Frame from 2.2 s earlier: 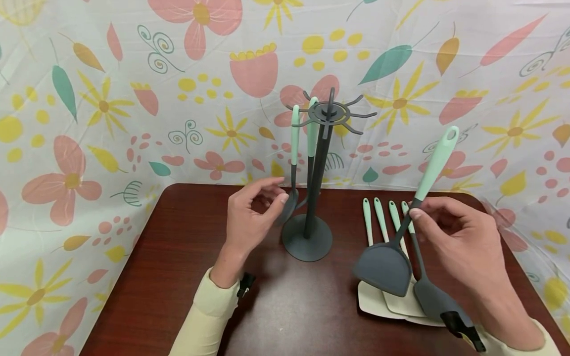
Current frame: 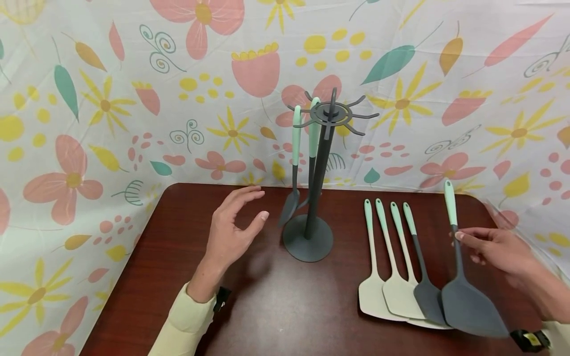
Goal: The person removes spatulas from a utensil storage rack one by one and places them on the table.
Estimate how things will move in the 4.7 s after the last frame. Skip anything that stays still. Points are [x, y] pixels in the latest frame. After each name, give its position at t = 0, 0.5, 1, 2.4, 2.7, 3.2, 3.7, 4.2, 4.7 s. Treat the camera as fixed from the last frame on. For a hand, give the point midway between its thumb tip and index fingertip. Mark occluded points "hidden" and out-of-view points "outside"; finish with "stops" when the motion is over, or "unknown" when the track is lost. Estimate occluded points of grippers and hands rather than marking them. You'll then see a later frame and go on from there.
large gray spatula with mint handle: [460, 261] [448, 262] [444, 265] [444, 267] [442, 276] stops
right hand: [461, 236] [451, 245] [447, 251] [450, 250] [452, 238] [441, 217] [426, 204] [407, 199] [391, 196]

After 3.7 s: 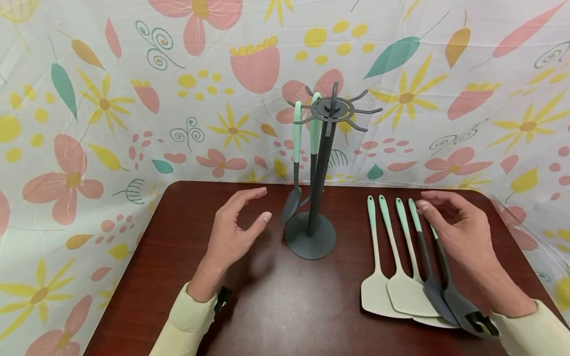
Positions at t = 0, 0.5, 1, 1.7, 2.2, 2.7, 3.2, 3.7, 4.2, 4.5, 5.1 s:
left hand: [277, 203] [277, 200] [281, 192] [285, 181] [290, 177] [290, 170] [294, 161] [299, 153] [307, 152] [308, 156] [309, 161]
right hand: [431, 201] [411, 196] [394, 193] [368, 182] [354, 177] [341, 170] [334, 166] stops

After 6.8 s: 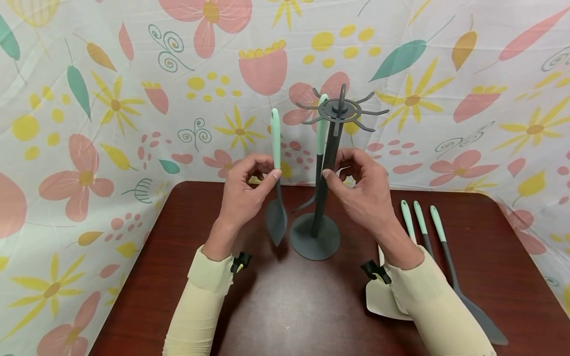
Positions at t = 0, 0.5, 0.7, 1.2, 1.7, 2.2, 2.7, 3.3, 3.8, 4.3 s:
gray spatula with mint handle: [278, 179] [266, 192] [259, 201] [256, 220] [256, 240] [255, 246] [256, 248] stops
left hand: [289, 170] [276, 182] [270, 188] [267, 204] [267, 220] [266, 226] stops

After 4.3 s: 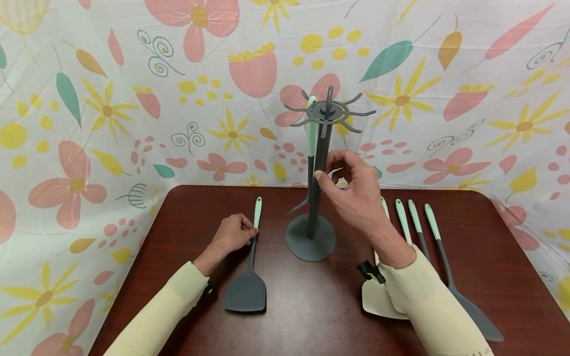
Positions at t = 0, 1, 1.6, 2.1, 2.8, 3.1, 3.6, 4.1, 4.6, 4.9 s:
gray spatula with mint handle: [311, 162] [311, 162] [311, 162] [311, 162] [310, 163] [310, 162] [304, 158] [301, 154] [295, 152] [290, 154]
left hand: [264, 231] [283, 213] [301, 193] [315, 172] [321, 169] [321, 170] [316, 166] [314, 161] [307, 159] [301, 160]

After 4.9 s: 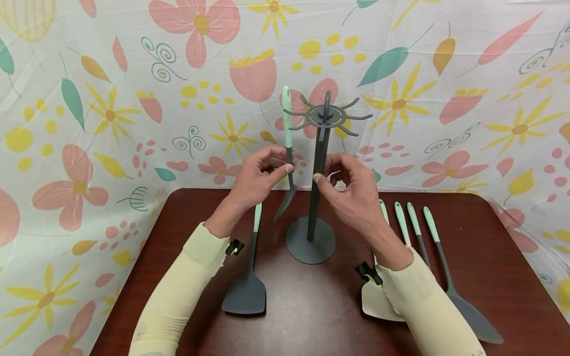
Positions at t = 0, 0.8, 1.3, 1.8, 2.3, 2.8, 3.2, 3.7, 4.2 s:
gray spatula with mint handle: [289, 157] [271, 172] [259, 188] [248, 203] [239, 220] [232, 227] [223, 236] [226, 251] [226, 254]
gray utensil rack with hooks: [317, 180] [317, 180] [317, 180] [317, 179] [317, 179] [310, 166] stops
left hand: [300, 163] [282, 173] [270, 185] [259, 196] [251, 212] [243, 217] [234, 225] [237, 240] [238, 243]

